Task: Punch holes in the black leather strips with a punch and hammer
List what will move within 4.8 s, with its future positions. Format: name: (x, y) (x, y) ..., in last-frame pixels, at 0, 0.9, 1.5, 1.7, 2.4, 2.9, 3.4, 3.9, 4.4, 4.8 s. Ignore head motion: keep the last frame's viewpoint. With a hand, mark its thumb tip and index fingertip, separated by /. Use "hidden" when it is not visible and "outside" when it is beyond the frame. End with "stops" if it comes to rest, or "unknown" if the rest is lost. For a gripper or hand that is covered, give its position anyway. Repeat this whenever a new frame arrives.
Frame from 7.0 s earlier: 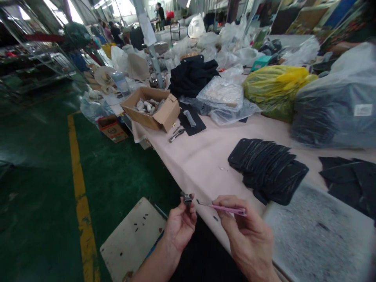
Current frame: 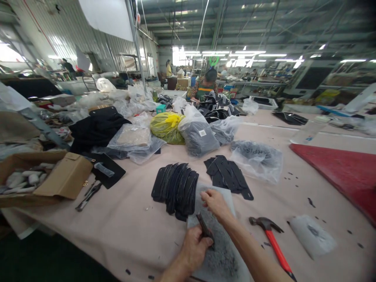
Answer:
metal hole punch: (205, 229) hidden hidden (204, 224) (202, 222) (211, 209) (211, 208) (211, 210) (215, 210) (217, 212)
black leather strip: hidden hidden hidden (231, 231) (224, 258) (220, 247) (217, 237) stops

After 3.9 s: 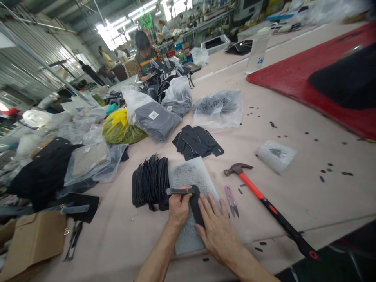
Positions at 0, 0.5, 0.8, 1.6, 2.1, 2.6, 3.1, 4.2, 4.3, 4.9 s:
metal hole punch: (180, 191) (185, 189) (189, 188) (192, 188) (191, 187) (191, 187) (191, 189) (177, 188) stops
red-handled claw hammer: (266, 203) (266, 203) (266, 203) (252, 201) (222, 188) (309, 144) (255, 183) (266, 191) stops
black leather strip: (197, 208) (198, 209) (198, 210) (203, 222) (203, 222) (203, 222) (203, 222) (201, 218) (202, 219) (198, 217)
right hand: (194, 225)/(198, 201) (195, 224)/(198, 201) (198, 223)/(197, 201) (245, 197)/(248, 204) (218, 208)/(234, 213) (237, 201)/(243, 205) (252, 184)/(255, 192) (198, 197)/(193, 193) (197, 194)/(193, 192) (241, 243)/(232, 235)

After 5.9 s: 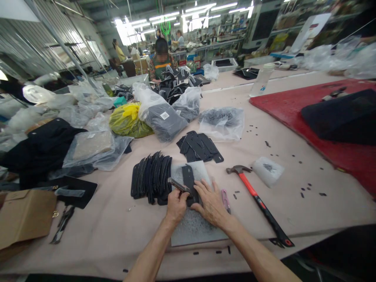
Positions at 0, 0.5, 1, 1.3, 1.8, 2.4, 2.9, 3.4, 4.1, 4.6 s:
metal hole punch: (179, 186) (181, 190) (187, 192) (189, 191) (191, 192) (193, 194) (193, 192) (193, 193) (183, 183) (175, 183)
red-handled claw hammer: (257, 198) (257, 198) (257, 198) (257, 198) (255, 194) (234, 204) (250, 192) (258, 196) (255, 201) (255, 201)
left hand: (186, 191)/(189, 189) (189, 196)/(192, 193) (190, 195)/(194, 193) (190, 196)/(194, 191) (191, 197)/(194, 194) (190, 198)/(193, 198) (191, 198)/(193, 199) (191, 198)/(193, 198) (187, 189)/(190, 189) (182, 186)/(184, 186)
right hand: (194, 203)/(193, 185) (199, 201)/(194, 186) (197, 200)/(194, 185) (197, 201)/(194, 187) (256, 201)/(257, 200) (241, 213)/(251, 220) (252, 213)/(258, 217) (260, 205)/(268, 218) (198, 199)/(195, 195) (198, 199)/(194, 196)

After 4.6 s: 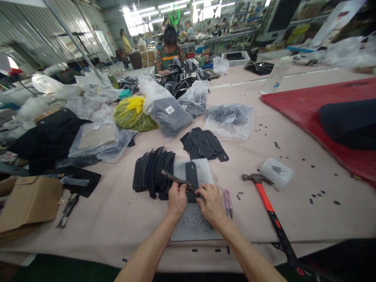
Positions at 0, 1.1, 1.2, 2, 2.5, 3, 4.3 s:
metal hole punch: (177, 180) (177, 183) (176, 183) (174, 191) (175, 191) (174, 190) (172, 189)
black leather strip: (192, 182) (190, 184) (190, 184) (204, 174) hidden hidden hidden
black leather strip: hidden hidden hidden hidden (171, 172) (172, 172) (198, 207)
left hand: (184, 183)/(186, 184) (184, 186)/(186, 186) (183, 188)/(185, 188) (177, 196)/(181, 192) (178, 197)/(181, 189) (177, 196)/(182, 191) (179, 192)/(181, 192)

